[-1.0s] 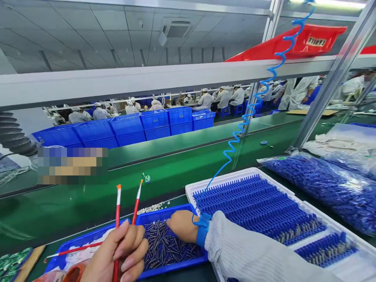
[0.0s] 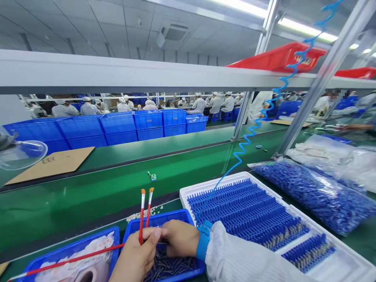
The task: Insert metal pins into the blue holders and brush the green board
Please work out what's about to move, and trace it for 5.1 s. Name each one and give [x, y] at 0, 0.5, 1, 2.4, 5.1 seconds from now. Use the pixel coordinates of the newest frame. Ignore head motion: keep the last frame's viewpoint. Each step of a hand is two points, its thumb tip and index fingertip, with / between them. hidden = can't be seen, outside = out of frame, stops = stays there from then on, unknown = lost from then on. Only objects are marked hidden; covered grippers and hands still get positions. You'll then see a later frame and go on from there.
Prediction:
pair of red brushes: [144, 231] [140, 240] [140, 241] [140, 239] [157, 244]
bunch of metal pins: hidden [167, 226] [166, 229] [167, 224] [182, 249]
left hand: [162, 224]/[166, 239] [165, 224]/[163, 217] [167, 226]/[165, 223] [168, 226]/[166, 225] [188, 253]/[190, 242]
right hand: [163, 251]/[162, 244] [173, 233]/[165, 229] [168, 234]/[161, 230] [166, 225]/[161, 229] [224, 242]/[221, 236]

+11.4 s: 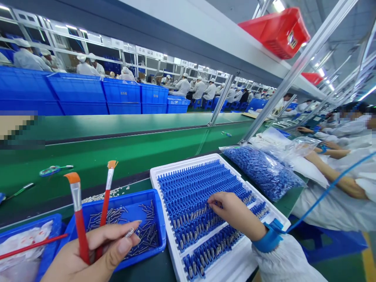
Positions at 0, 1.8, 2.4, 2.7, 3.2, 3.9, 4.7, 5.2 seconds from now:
pair of red brushes: hidden [110, 237] [193, 211] [230, 185] [271, 156] [239, 142] [245, 155] [253, 153]
small green circuit board with blue back: [51, 170] [51, 170] [51, 170] [51, 170] [127, 142] [151, 145] [153, 152] [150, 144]
right hand: [214, 203]/[207, 205] [203, 207]/[195, 197] [210, 234]/[185, 223] unknown

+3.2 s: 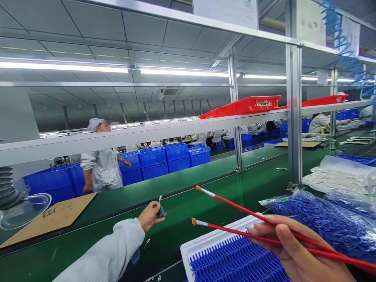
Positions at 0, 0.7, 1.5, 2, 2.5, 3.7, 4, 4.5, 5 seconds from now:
pair of red brushes: [282, 237] [250, 217] [252, 237] [259, 235] [252, 225] [303, 227] [315, 223] [292, 217] [291, 225]
small green circuit board with blue back: [160, 211] [174, 219] [175, 228] [173, 221] [176, 227] [180, 214] stops
small green circuit board with blue back: [136, 256] [136, 256] hidden hidden hidden [202, 224] [184, 198] [179, 205] [144, 185]
left hand: [166, 204]/[166, 204] [179, 215]/[182, 208] [184, 224]/[188, 220] [178, 216]/[182, 212] [182, 222]/[186, 216] [202, 215]/[202, 213] [192, 193]/[192, 194] [180, 194]/[183, 195] [140, 175]/[144, 174]
right hand: [276, 222]/[263, 217] [237, 204]/[231, 205] [225, 225]/[222, 235] [252, 227]/[244, 228] [235, 216]/[230, 219] [267, 211]/[260, 218] [276, 208]/[273, 205] [273, 206]/[276, 199] [271, 212]/[272, 203]

